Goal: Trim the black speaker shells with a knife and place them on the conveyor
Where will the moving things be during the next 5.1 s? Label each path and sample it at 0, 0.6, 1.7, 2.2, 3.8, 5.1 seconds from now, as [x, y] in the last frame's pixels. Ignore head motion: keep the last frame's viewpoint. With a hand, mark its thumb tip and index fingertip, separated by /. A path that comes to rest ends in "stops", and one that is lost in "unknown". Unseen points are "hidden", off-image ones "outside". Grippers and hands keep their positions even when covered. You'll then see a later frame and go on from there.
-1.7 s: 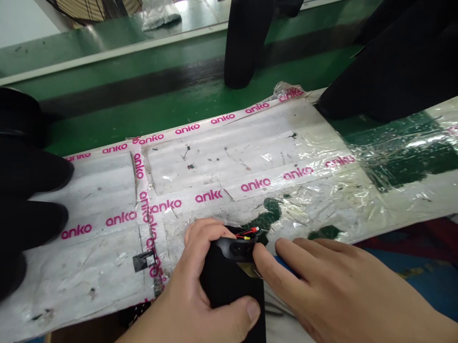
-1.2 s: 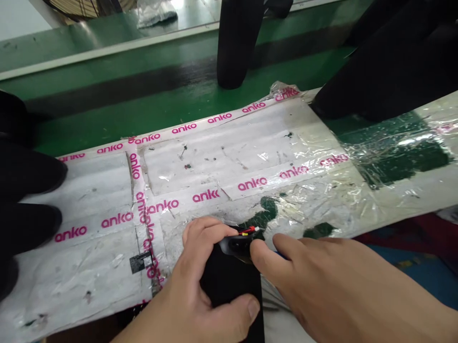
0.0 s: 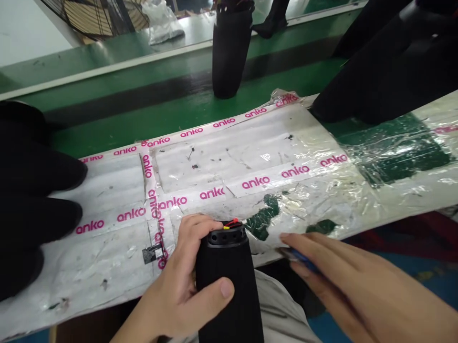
blue utility knife: hidden [256, 271] [230, 259] [226, 257] [246, 262] [228, 254]
black speaker shell: [229, 281] [212, 287] [197, 266] [195, 262] [204, 269] [199, 259]
left hand: [231, 280]/[227, 230] [219, 282]/[217, 235] [203, 267]/[199, 227] [196, 270]/[201, 226] [202, 257]/[203, 225] [200, 261]/[209, 220]

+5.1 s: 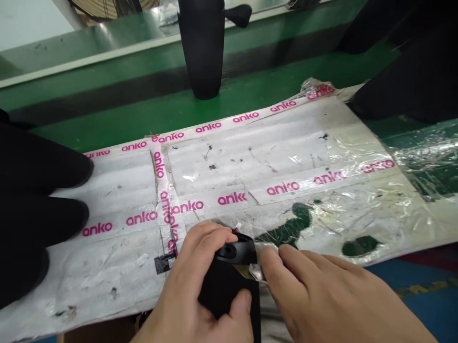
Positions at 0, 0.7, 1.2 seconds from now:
blue utility knife: [256, 272] [274, 277] [336, 269]
black speaker shell: [229, 284] [250, 315] [234, 300]
left hand: [225, 282]/[242, 237] [243, 277]/[257, 248] [237, 284]/[235, 245]
right hand: [303, 288]/[264, 263] [332, 310]/[308, 304] [309, 279]/[304, 254]

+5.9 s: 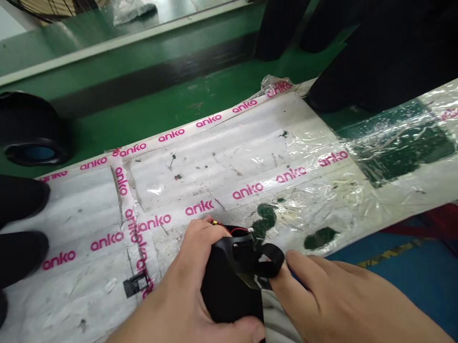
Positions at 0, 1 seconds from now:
right hand: [303, 282]/[268, 271] [297, 279]/[261, 263]

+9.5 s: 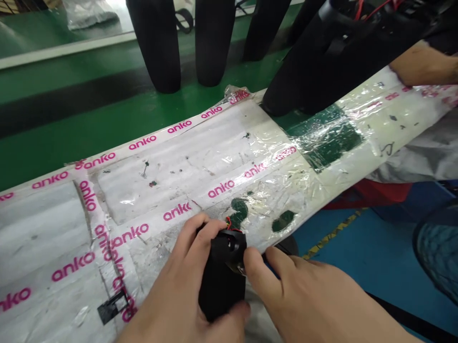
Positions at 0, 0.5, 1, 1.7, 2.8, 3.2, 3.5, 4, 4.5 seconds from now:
blue utility knife: [258, 267] [292, 268] [278, 279] [221, 258] [254, 255] [241, 252] [242, 261] [244, 279] [248, 270]
black speaker shell: [223, 276] [243, 287] [212, 295] [176, 284] [217, 282] [218, 280] [183, 298] [157, 309] [215, 298]
left hand: [225, 294]/[232, 227] [239, 286]/[243, 234] [223, 296]/[207, 225] [203, 298]/[165, 209] [226, 292]/[216, 232] [235, 294]/[221, 228] [169, 274]/[162, 227] [186, 287]/[139, 242] [223, 293]/[206, 228]
right hand: [281, 287]/[245, 258] [335, 322]/[291, 291] [270, 279]/[248, 264] [195, 281]/[193, 224] [276, 274]/[242, 249] [270, 264]/[249, 259] unknown

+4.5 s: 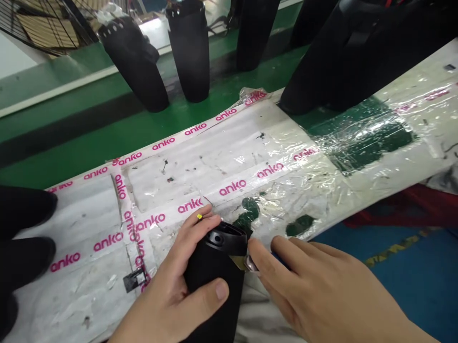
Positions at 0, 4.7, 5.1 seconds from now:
blue utility knife: [252, 264] hidden [262, 268]
black speaker shell: [136, 65] [172, 278] [193, 276]
left hand: [225, 278]/[213, 220] [146, 246]/[161, 219] [203, 274]/[195, 219]

